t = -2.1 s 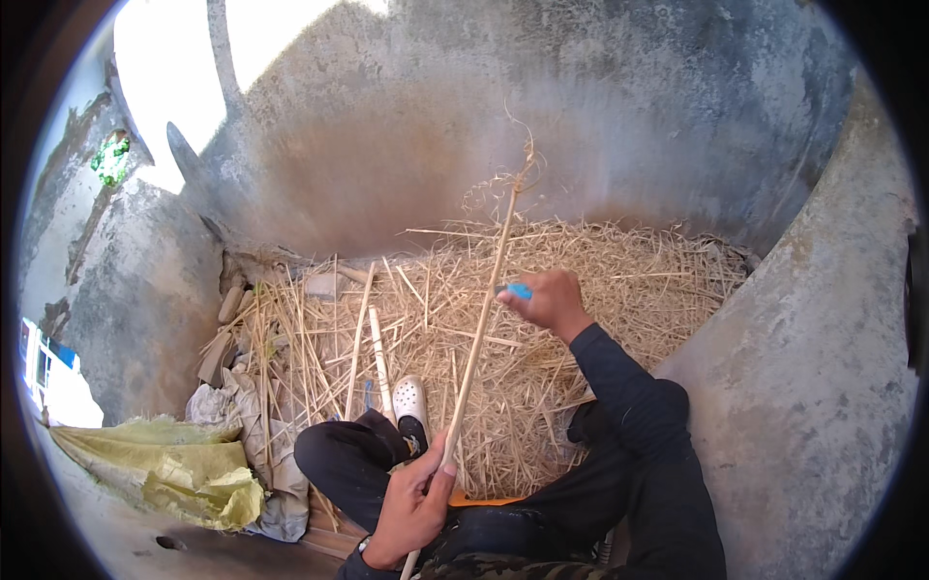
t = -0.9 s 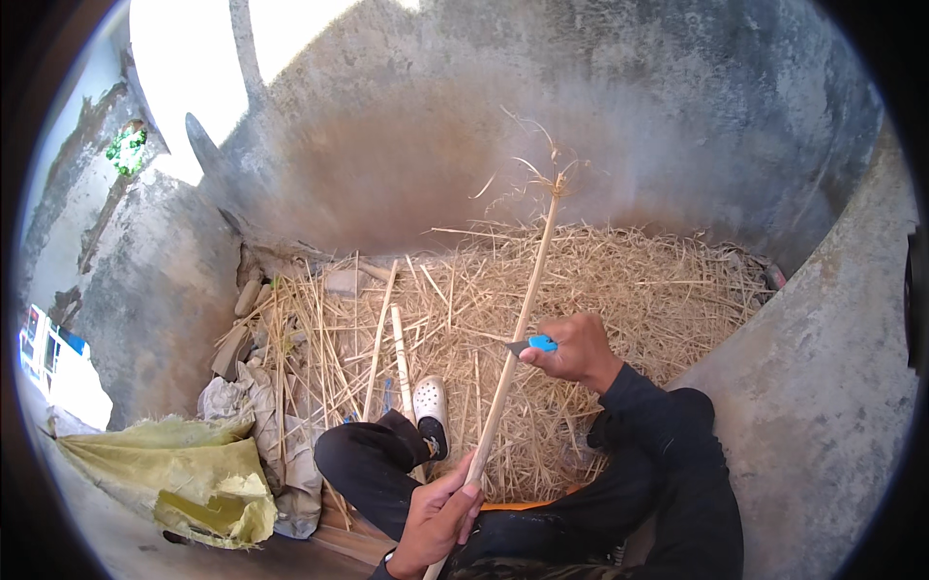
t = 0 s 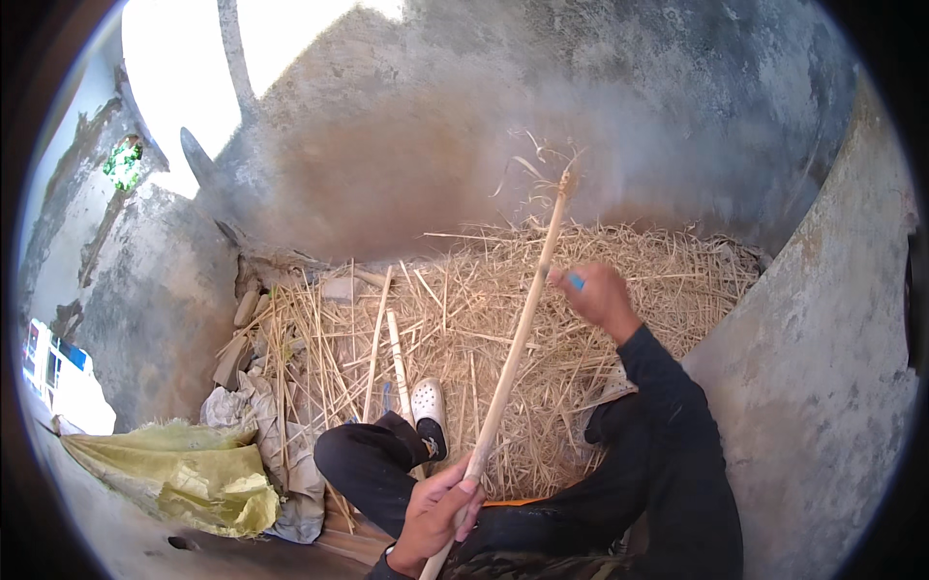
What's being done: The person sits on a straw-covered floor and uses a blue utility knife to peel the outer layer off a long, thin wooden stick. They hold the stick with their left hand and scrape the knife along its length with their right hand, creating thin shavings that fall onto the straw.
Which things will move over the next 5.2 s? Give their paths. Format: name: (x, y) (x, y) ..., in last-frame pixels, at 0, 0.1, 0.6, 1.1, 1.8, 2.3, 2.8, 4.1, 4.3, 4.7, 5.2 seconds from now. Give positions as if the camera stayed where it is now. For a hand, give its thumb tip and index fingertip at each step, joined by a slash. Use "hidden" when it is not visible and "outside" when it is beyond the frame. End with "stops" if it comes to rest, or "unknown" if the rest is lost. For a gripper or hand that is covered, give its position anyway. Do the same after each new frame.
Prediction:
long thin wooden stick: (508, 377) (489, 376) (516, 383) (501, 372) (498, 348) (490, 333) (483, 337) (501, 359) (515, 370) (492, 375) (535, 385)
blue utility knife: (576, 281) (531, 343) (564, 290) (563, 291) (541, 316) (545, 305) (532, 329) (522, 360) (566, 277) (522, 357) (599, 255)
left hand: (469, 484)/(477, 452) (458, 475)/(469, 444) (476, 484)/(483, 452) (481, 451)/(487, 436) (496, 371)/(502, 381) (494, 387)/(493, 394) (480, 366)/(491, 379) (486, 411)/(510, 410) (494, 424)/(518, 426) (476, 412)/(504, 413) (501, 442)/(524, 445)
right hand: (538, 286)/(568, 303) (509, 349)/(546, 344) (530, 297)/(558, 311) (536, 283)/(544, 297) (519, 321)/(552, 323) (527, 314)/(563, 318) (509, 338)/(547, 330) (503, 359)/(542, 349) (535, 296)/(567, 305) (498, 378)/(541, 356) (559, 264)/(587, 286)

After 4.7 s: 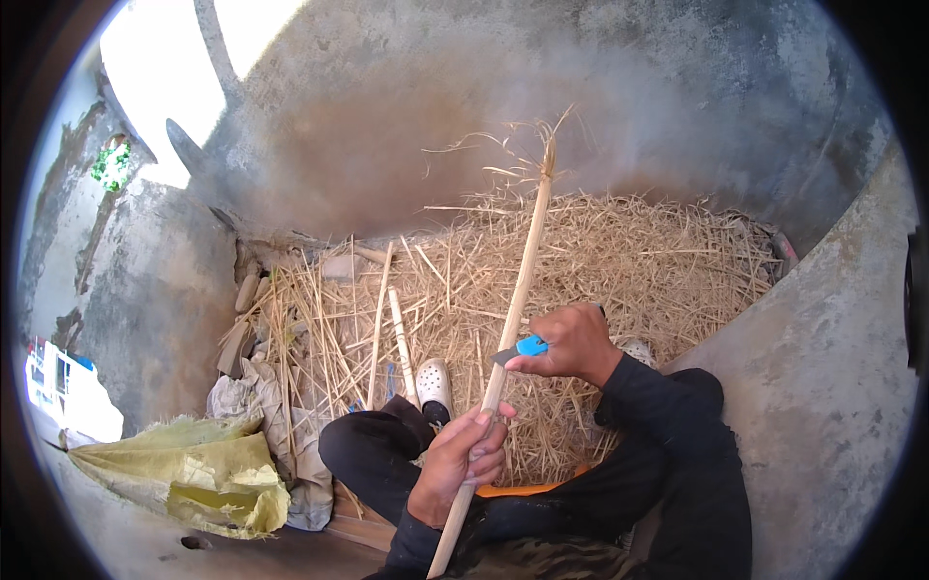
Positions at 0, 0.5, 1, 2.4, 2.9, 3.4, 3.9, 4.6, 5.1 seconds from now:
long thin wooden stick: (499, 370) (547, 380) (507, 366) (503, 378) (505, 379) (516, 379) (530, 385) (500, 367) (505, 370)
blue utility knife: (533, 347) (616, 232) (538, 331) (553, 309) (538, 352) (570, 276) (597, 241) (540, 337) (536, 358)
left hand: (482, 411)/(513, 411) (509, 442)/(534, 444) (493, 431)/(516, 424) (490, 443)/(499, 412) (492, 456)/(500, 421) (498, 467)/(503, 432) (510, 477)/(519, 441) (474, 439)/(504, 431) (477, 447)/(508, 441)
right hand: (506, 371)/(553, 345) (573, 243)/(603, 266) (516, 342)/(550, 333) (519, 335)/(564, 330) (514, 359)/(553, 344) (542, 292)/(576, 298) (576, 234)/(609, 258) (510, 367)/(559, 351) (516, 357)/(554, 344)

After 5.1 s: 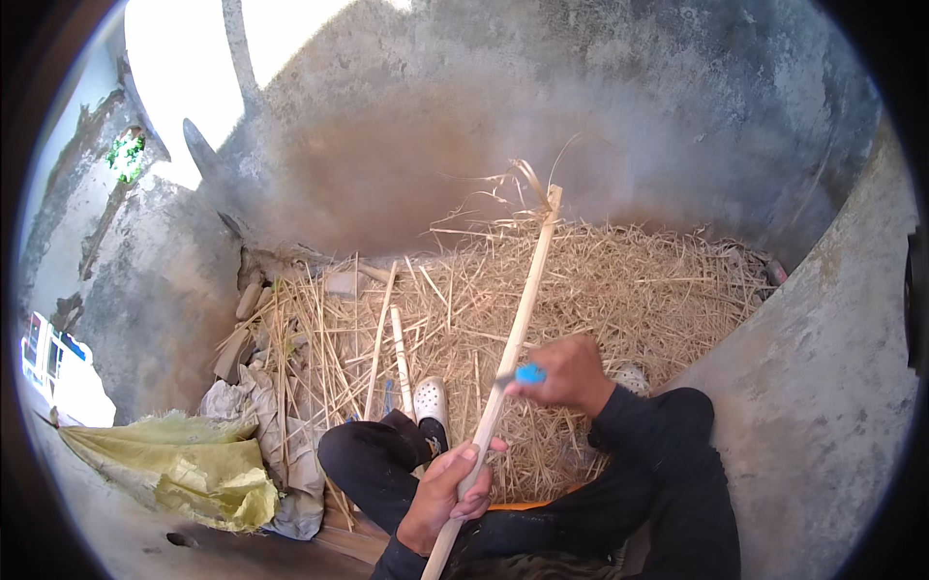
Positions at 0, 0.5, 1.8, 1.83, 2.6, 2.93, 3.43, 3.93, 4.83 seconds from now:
long thin wooden stick: (502, 383) (498, 382) (500, 380) (498, 378) (496, 383) (501, 383) (534, 389) (495, 392) (502, 397)
blue utility knife: (531, 374) (541, 349) (555, 316) (543, 339) (535, 352) (549, 325) (610, 248) (639, 247) (566, 302)
left hand: (474, 455)/(503, 450) (468, 450)/(496, 448) (466, 453)/(495, 450) (468, 452)/(495, 450) (462, 454)/(489, 461) (464, 458)/(490, 467) (481, 481)/(506, 494) (454, 480)/(481, 489) (473, 469)/(494, 479)
right hand: (513, 372)/(548, 362) (511, 371)/(551, 356) (518, 346)/(558, 344) (514, 359)/(554, 352) (512, 357)/(551, 352) (521, 336)/(553, 335) (585, 243)/(613, 262) (620, 228)/(633, 262) (537, 310)/(578, 319)

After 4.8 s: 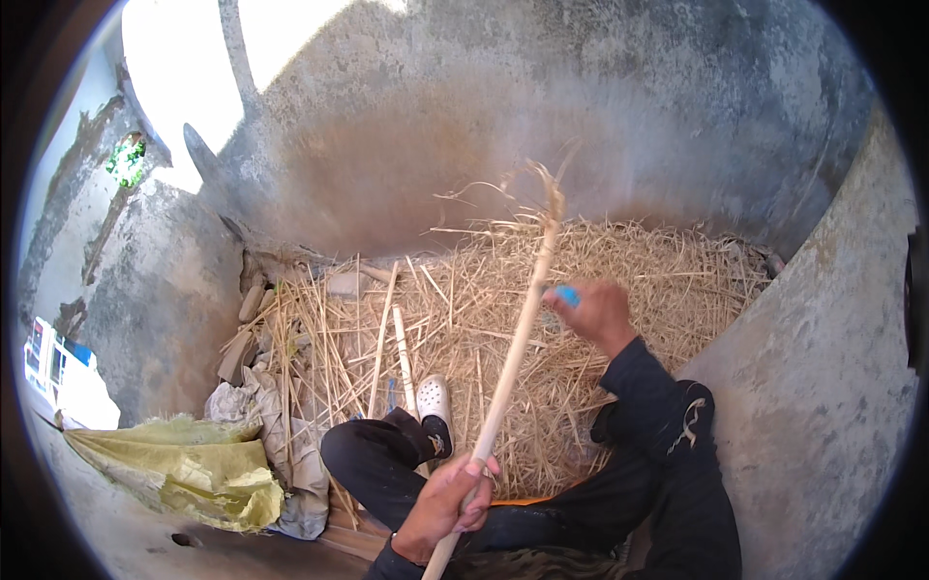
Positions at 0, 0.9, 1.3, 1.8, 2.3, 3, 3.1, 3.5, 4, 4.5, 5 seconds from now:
long thin wooden stick: (504, 389) (522, 393) (506, 400) (486, 390) (496, 384) (514, 389) (510, 388) (516, 394) (493, 389) (512, 381) (499, 382)
blue utility knife: (568, 296) (591, 261) (583, 266) (537, 332) (550, 301) (577, 272) (569, 283) (581, 271) (526, 378) (559, 299) (525, 376)
left hand: (476, 460)/(497, 471) (484, 476)/(506, 485) (470, 472)/(491, 482) (463, 460)/(484, 470) (472, 461)/(490, 469) (484, 473)/(502, 479) (479, 478)/(498, 483) (485, 486)/(503, 491) (465, 469)/(491, 456) (478, 487)/(492, 465) (481, 483)/(479, 450)
right hand: (539, 304)/(580, 312) (568, 262)/(595, 276) (560, 266)/(593, 285) (511, 355)/(548, 351) (524, 307)/(566, 317) (550, 276)/(580, 294) (541, 290)/(571, 307) (559, 270)/(590, 280) (505, 386)/(544, 373) (533, 306)/(562, 316) (507, 384)/(541, 371)

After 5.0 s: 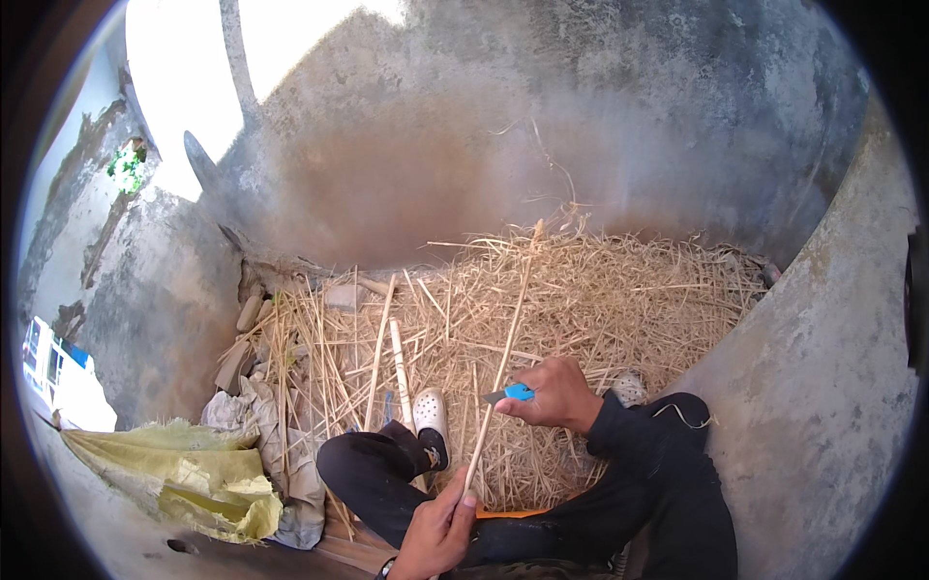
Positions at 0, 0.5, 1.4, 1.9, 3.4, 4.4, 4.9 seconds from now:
long thin wooden stick: (493, 397) (494, 405) (490, 400) (510, 407) (506, 406) (522, 404) (505, 400)
blue utility knife: (520, 391) (548, 328) (545, 362) (557, 316) (573, 301) (574, 301) (542, 361)
left hand: (476, 496)/(474, 464) (474, 503)/(472, 471) (459, 487)/(485, 473) (480, 500)/(494, 477) (469, 503)/(493, 486) (481, 505)/(502, 484) (479, 504)/(490, 478)
right hand: (501, 399)/(536, 385) (524, 342)/(559, 350) (517, 376)/(557, 370) (531, 320)/(560, 336) (546, 301)/(576, 319) (546, 306)/(579, 322) (519, 361)/(558, 357)

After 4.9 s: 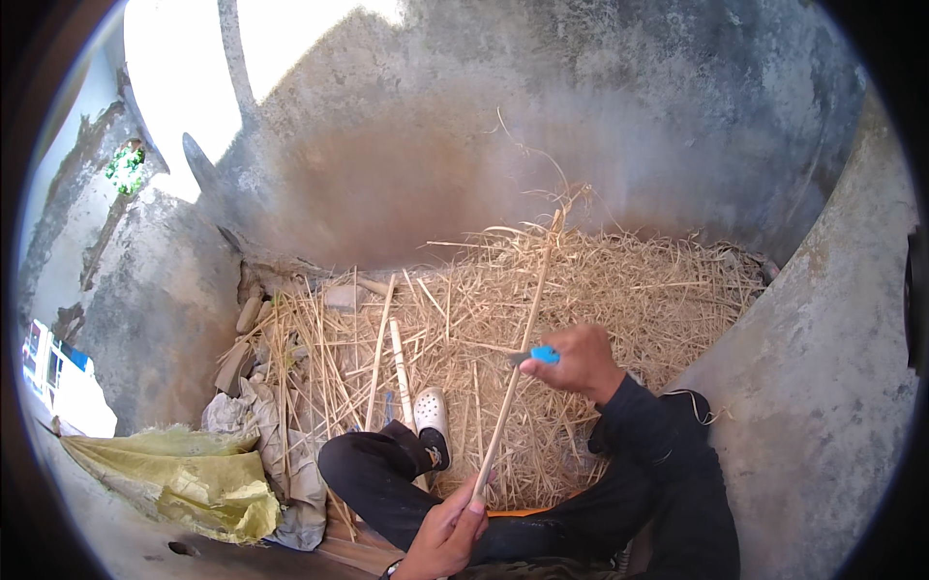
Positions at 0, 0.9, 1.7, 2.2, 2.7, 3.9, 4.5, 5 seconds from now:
long thin wooden stick: (509, 394) (498, 389) (529, 403) (504, 396) (504, 397) (501, 401) (503, 402) (486, 395)
blue utility knife: (546, 355) (549, 336) (600, 261) (555, 321) (536, 366) (542, 351) (565, 301) (544, 359)
left hand: (483, 498)/(494, 473) (463, 479)/(492, 463) (486, 493)/(511, 481) (472, 489)/(491, 469) (477, 498)/(492, 475) (463, 490)/(498, 476) (463, 490)/(498, 476) (446, 482)/(484, 469)
right hand: (523, 355)/(562, 352) (516, 356)/(553, 353) (571, 258)/(601, 280) (528, 329)/(564, 337) (514, 369)/(542, 363) (514, 365)/(551, 363) (538, 311)/(576, 314) (517, 373)/(555, 372)

